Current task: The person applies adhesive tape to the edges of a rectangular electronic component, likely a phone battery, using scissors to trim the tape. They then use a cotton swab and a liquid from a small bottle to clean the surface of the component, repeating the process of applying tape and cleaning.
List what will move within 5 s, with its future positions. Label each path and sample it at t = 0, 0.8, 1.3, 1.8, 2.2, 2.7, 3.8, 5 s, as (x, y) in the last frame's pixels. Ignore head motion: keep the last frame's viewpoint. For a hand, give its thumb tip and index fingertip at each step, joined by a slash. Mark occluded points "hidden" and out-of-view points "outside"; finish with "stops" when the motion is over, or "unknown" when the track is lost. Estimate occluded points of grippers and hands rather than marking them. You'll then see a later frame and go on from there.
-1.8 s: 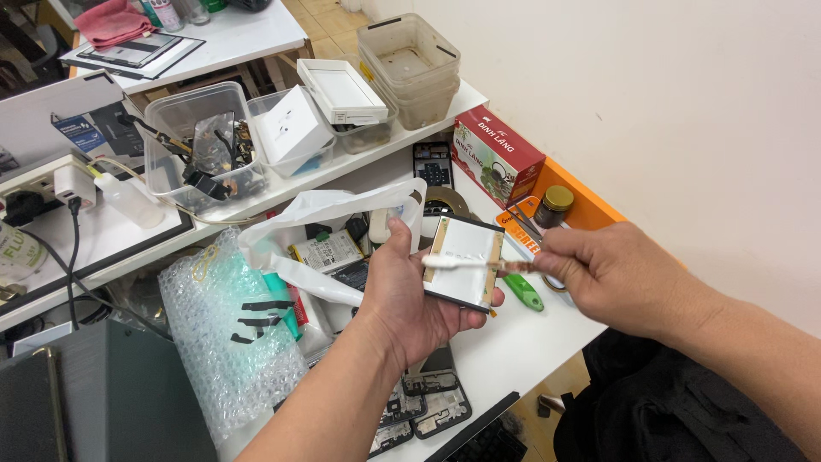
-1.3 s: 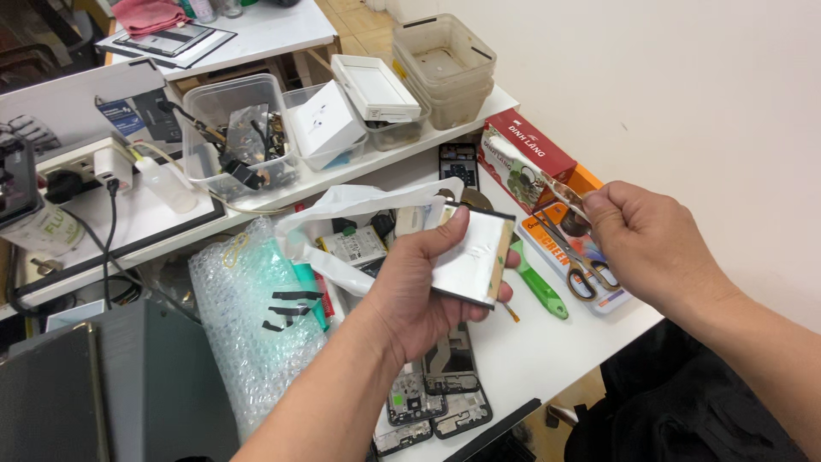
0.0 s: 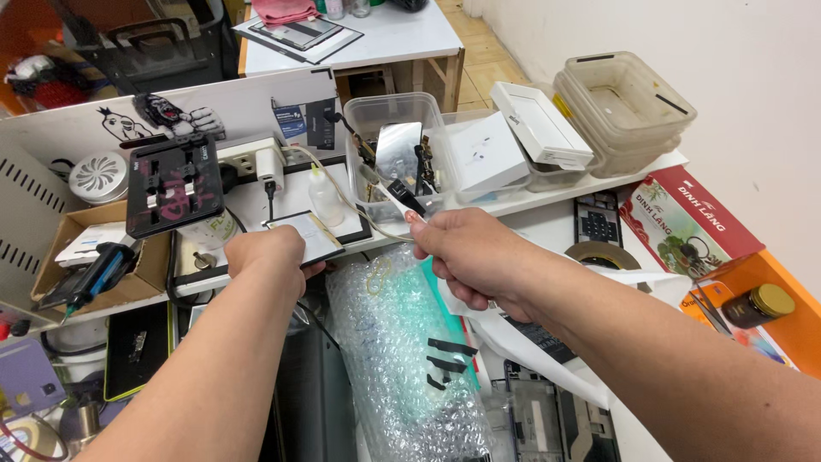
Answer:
silver phone battery with tan tape strips: (305, 239) (298, 239) (379, 223) (508, 195) (570, 226) (701, 313) (674, 436) (674, 436)
white and orange toothbrush: (405, 212) (381, 218) (407, 187) (552, 162) (617, 193) (752, 288) (770, 437) (780, 419)
small squeeze bottle with yellow nozzle: (326, 199) (326, 199) (326, 199) (301, 190) (310, 167) (621, 386) outside outside
left hand: (287, 237)/(281, 238) (281, 257)/(281, 263) (350, 231)/(346, 232) (319, 200)/(281, 188) (328, 171)/(275, 165) (545, 303)/(485, 306) (668, 437)/(619, 389) (696, 420)/(691, 374)
right hand: (413, 227)/(422, 259) (382, 242)/(394, 264) (385, 223)/(389, 229) (525, 196)/(523, 205) (580, 225)/(581, 235) (702, 312)/(705, 316) (778, 425)/outside (809, 436)/(786, 444)

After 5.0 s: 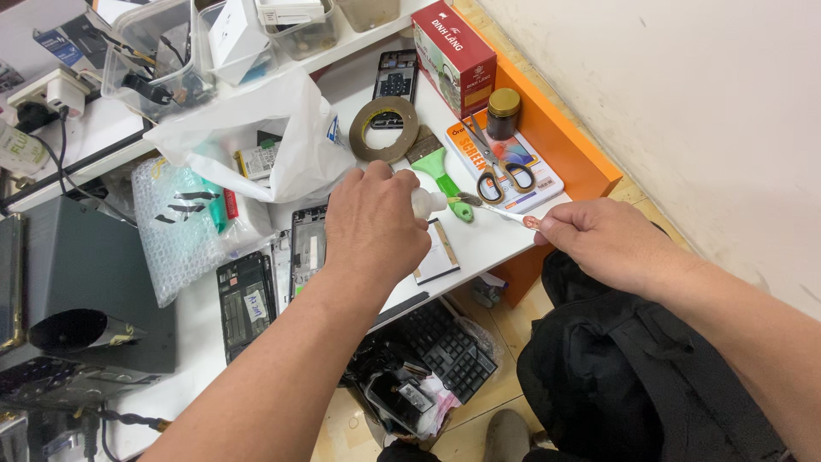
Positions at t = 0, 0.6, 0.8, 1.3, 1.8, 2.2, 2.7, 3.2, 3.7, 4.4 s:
white and orange toothbrush: (527, 221) (527, 221) (528, 222) (527, 220) (508, 237) (475, 247) (475, 241) (478, 246) (479, 234) (490, 235)
small squeeze bottle with yellow nozzle: (422, 203) (424, 202) (424, 203) (413, 203) (419, 171) (428, 185) stops
left hand: (418, 224)/(413, 190) (417, 223)/(413, 189) (416, 223)/(414, 188) (419, 221)/(401, 196) (425, 196)/(406, 173) (429, 207)/(416, 173) (439, 283)/(402, 257) (438, 280)/(413, 261) stops
right hand: (538, 226)/(544, 244) (536, 225)/(543, 242) (537, 226)/(546, 243) (535, 223)/(540, 246) (512, 240)/(516, 268) (491, 259)/(490, 254) (494, 249)/(490, 240) (496, 248)/(496, 245) (497, 235)/(494, 230) (511, 243)/(507, 238)

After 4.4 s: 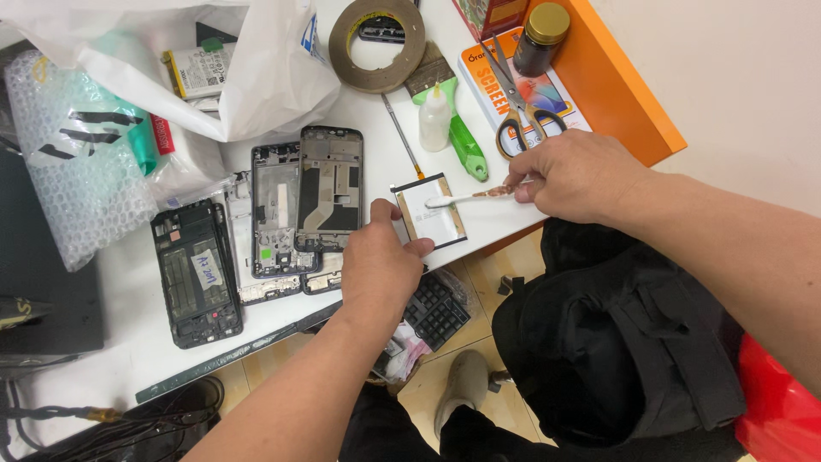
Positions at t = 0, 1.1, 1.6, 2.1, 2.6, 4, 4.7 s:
silver phone battery with tan tape strips: (430, 213) (430, 213) (430, 213) (430, 213) (423, 215) (467, 282) (437, 330)
white and orange toothbrush: (494, 193) (478, 199) (490, 200) (488, 221) (534, 224) (561, 148) (564, 92)
left hand: (430, 245)/(396, 219) (428, 244)/(396, 219) (425, 245)/(393, 219) (385, 218)/(372, 212) (438, 209)/(395, 209) (316, 103)/(502, 174) (282, 28)/(507, 201)
right hand: (520, 206)/(513, 198) (505, 204)/(501, 197) (518, 208)/(515, 196) (519, 229)/(514, 224) (558, 241)/(560, 240) (654, 175)/(629, 179) (685, 45)/(616, 60)

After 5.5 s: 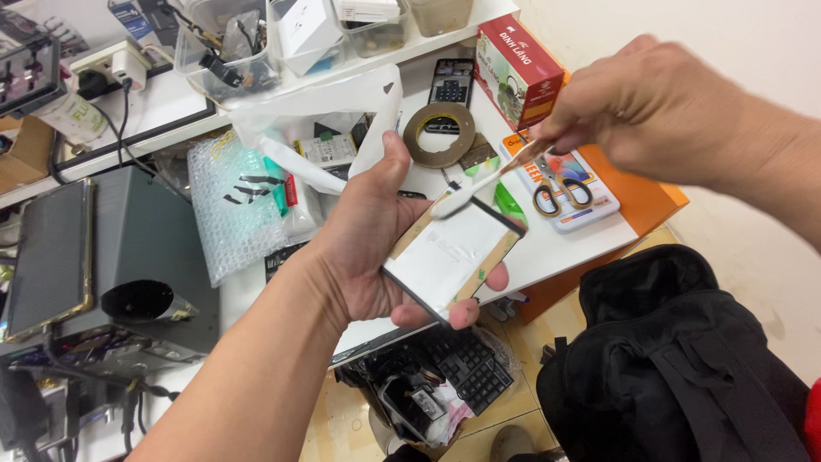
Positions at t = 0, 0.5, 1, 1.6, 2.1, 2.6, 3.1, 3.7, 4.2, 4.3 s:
silver phone battery with tan tape strips: (454, 258) (438, 251) (427, 254) (435, 255) (432, 246) (429, 222) (448, 172) (467, 181) stops
white and orange toothbrush: (520, 158) (509, 156) (486, 191) (502, 193) (619, 140) (525, 164) (573, 102) (561, 136) (565, 127) (565, 124)
small squeeze bottle with yellow nozzle: (485, 185) (485, 185) (485, 185) (485, 185) (485, 185) (494, 182) (538, 145) (554, 194) stops
left hand: (386, 128)/(506, 229) (374, 122)/(496, 221) (369, 124)/(486, 231) (377, 135)/(488, 231) (383, 167)/(469, 224) (370, 156)/(467, 200) (371, 137)/(474, 141) (389, 149)/(491, 147) stops
right hand: (566, 119)/(541, 145) (547, 120)/(528, 142) (529, 169)/(516, 185) (564, 171)/(532, 186) (592, 157)/(579, 178) (498, 205)/(507, 187) (551, 130)/(554, 172) (528, 180)/(558, 213) (532, 179)/(558, 208) (539, 176)/(551, 201)

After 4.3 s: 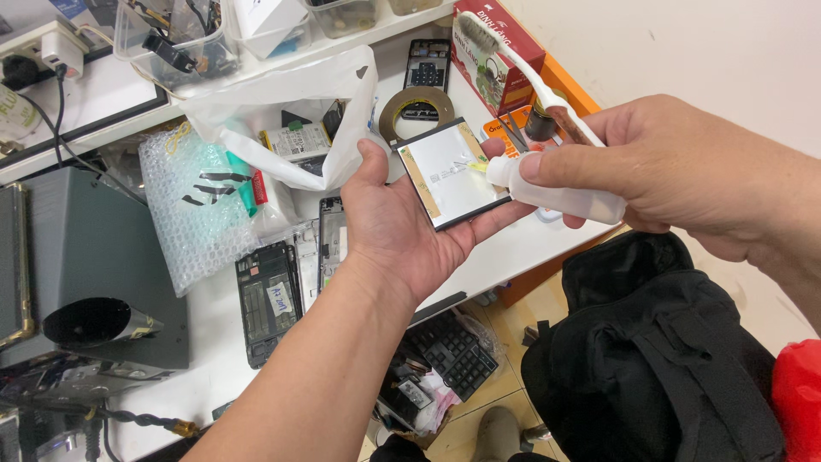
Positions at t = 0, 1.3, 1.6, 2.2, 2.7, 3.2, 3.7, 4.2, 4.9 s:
silver phone battery with tan tape strips: (452, 175) (417, 185) (389, 190) (397, 183) (404, 179) (442, 200) (448, 210) (455, 214) (450, 217)
white and orange toothbrush: (557, 109) (566, 110) (520, 132) (501, 143) (552, 120) (521, 148) (536, 173) (515, 199) (497, 200)
small squeeze bottle with yellow nozzle: (559, 187) (523, 140) (478, 151) (464, 157) stops
left hand: (359, 139)/(480, 137) (319, 148)/(442, 144) (289, 155)/(413, 150) (297, 146)/(419, 142) (306, 124)/(435, 141) (347, 115)/(488, 158) (351, 111)/(495, 169) (361, 110)/(506, 178) (362, 112)/(502, 184)
right hand: (530, 167)/(542, 193) (536, 140)/(524, 148) (488, 166)/(496, 149) (475, 180)/(492, 164) (564, 117)/(554, 140) (561, 128)/(566, 142) (564, 152)/(569, 157) (551, 170)/(562, 172) (540, 179)/(547, 176)

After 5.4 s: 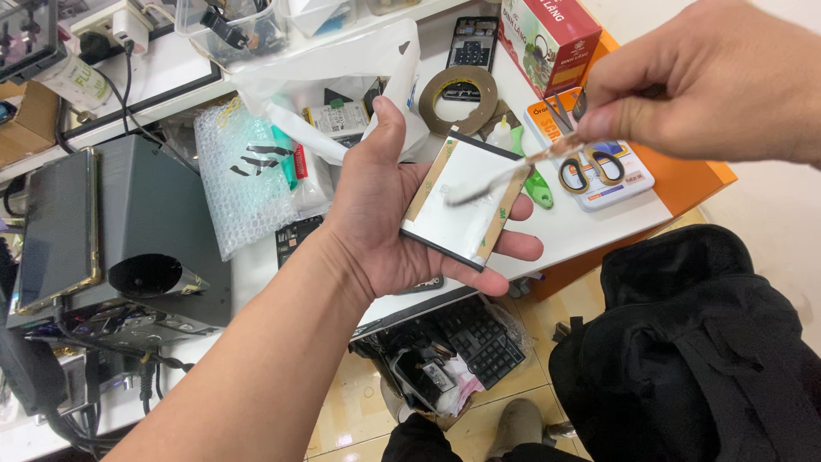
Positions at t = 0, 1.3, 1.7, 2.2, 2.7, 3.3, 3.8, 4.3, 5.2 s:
silver phone battery with tan tape strips: (466, 199) (465, 225) (474, 237) (465, 229) stops
white and orange toothbrush: (552, 150) (561, 195) (540, 228) (528, 229) (528, 225) (519, 222) (517, 228) (526, 249) (521, 236)
left hand: (378, 93)/(520, 165) (462, 222)/(474, 226) (480, 246)/(472, 243) (484, 266)/(447, 242) (484, 264)/(442, 251) (480, 267)/(443, 250) (482, 268)/(438, 252) stops
right hand: (593, 139)/(596, 140) (591, 200)/(593, 209) (567, 233)/(573, 232) (551, 233)/(558, 231) (548, 226)/(558, 226) (535, 225)/(547, 228) (535, 229)/(544, 231) (550, 250)/(556, 251) (542, 238)/(554, 240)

